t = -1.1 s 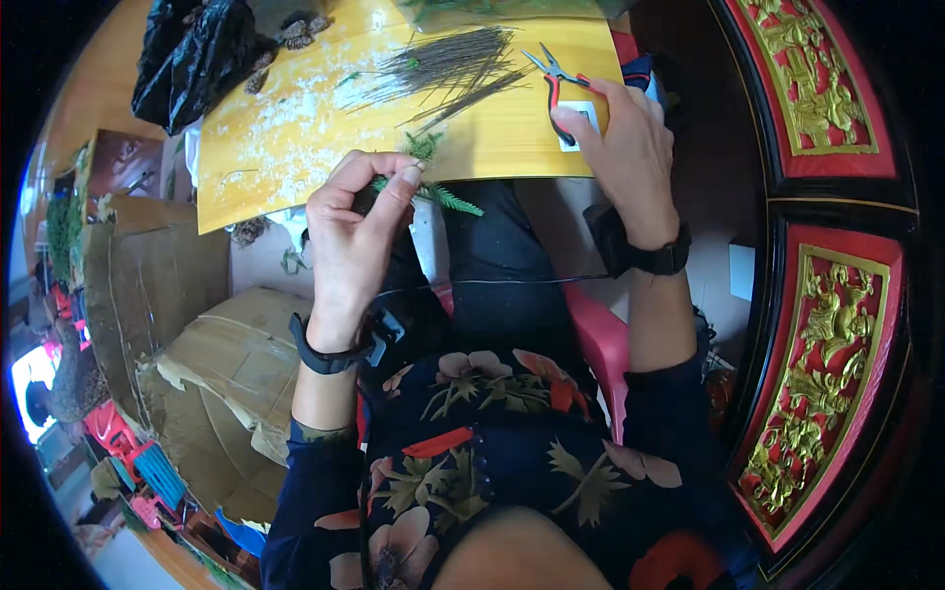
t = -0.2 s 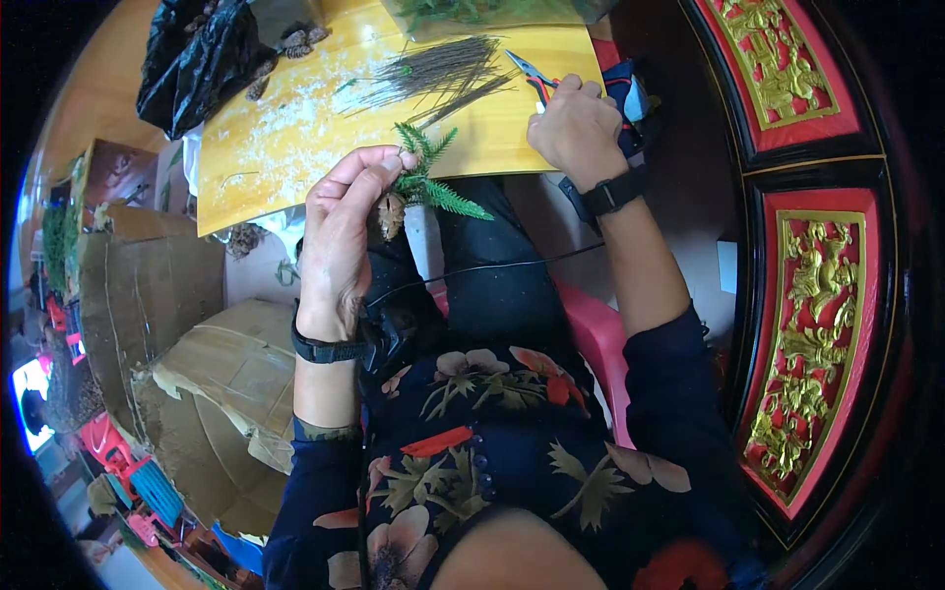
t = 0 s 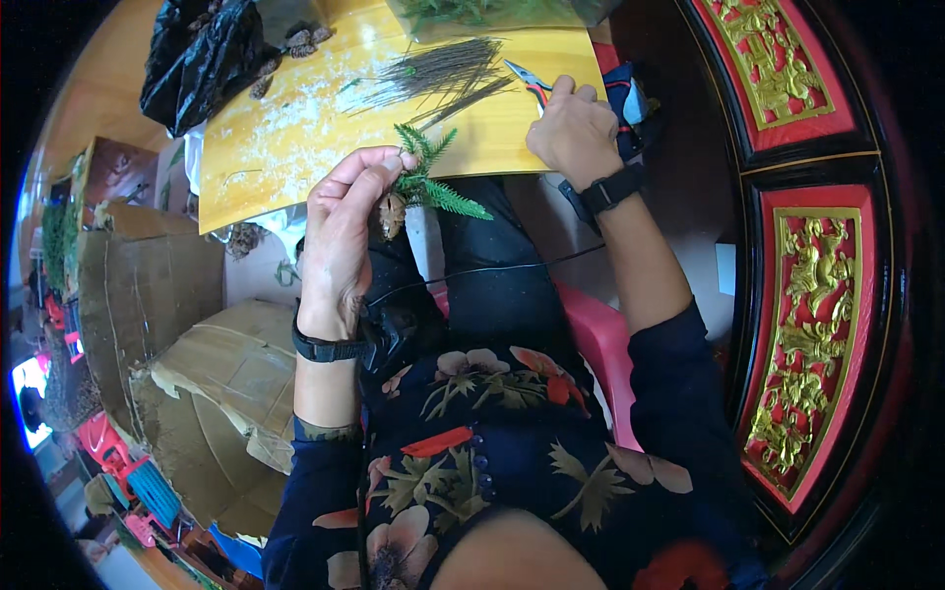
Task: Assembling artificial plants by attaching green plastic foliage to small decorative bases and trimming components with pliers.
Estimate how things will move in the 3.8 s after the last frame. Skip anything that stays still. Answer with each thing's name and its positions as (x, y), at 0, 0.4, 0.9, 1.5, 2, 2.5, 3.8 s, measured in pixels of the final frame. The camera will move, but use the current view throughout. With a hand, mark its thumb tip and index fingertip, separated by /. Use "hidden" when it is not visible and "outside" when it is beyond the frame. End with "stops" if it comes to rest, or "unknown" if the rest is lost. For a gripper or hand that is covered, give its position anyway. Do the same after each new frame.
red and black needle-nose pliers: (545, 91) (499, 131) (460, 161) (452, 166) (454, 159) (459, 166) (401, 165)
green plastic foliage sprig with pine cone: (418, 181) (407, 183) (410, 180) (413, 188) (411, 179) (401, 164) (362, 172)
left hand: (387, 162)/(403, 153) (378, 164)/(394, 158) (373, 163)/(392, 155) (373, 169)/(394, 163) (389, 172)/(404, 162) (384, 159)/(388, 139) (334, 167)/(342, 153)
right hand: (547, 118)/(570, 98) (506, 158)/(515, 128) (489, 186)/(476, 139) (484, 187)/(466, 142) (479, 185)/(476, 159) (467, 198)/(486, 187) (438, 189)/(453, 166)

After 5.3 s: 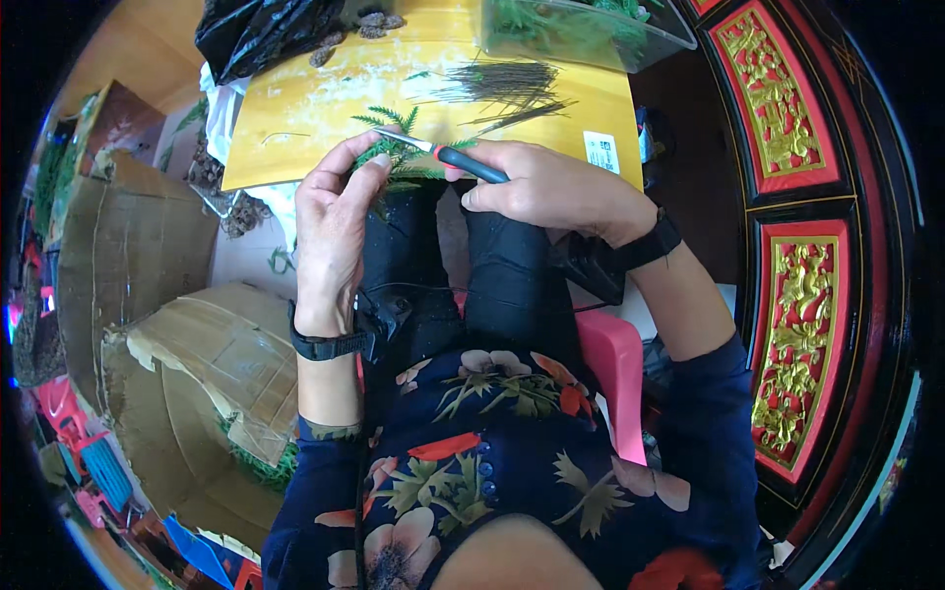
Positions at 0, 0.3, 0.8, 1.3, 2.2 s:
right hand: (468, 200)/(456, 181) (471, 213)/(454, 190) (470, 208)/(462, 178) (474, 225)/(457, 191) (477, 206)/(483, 171)

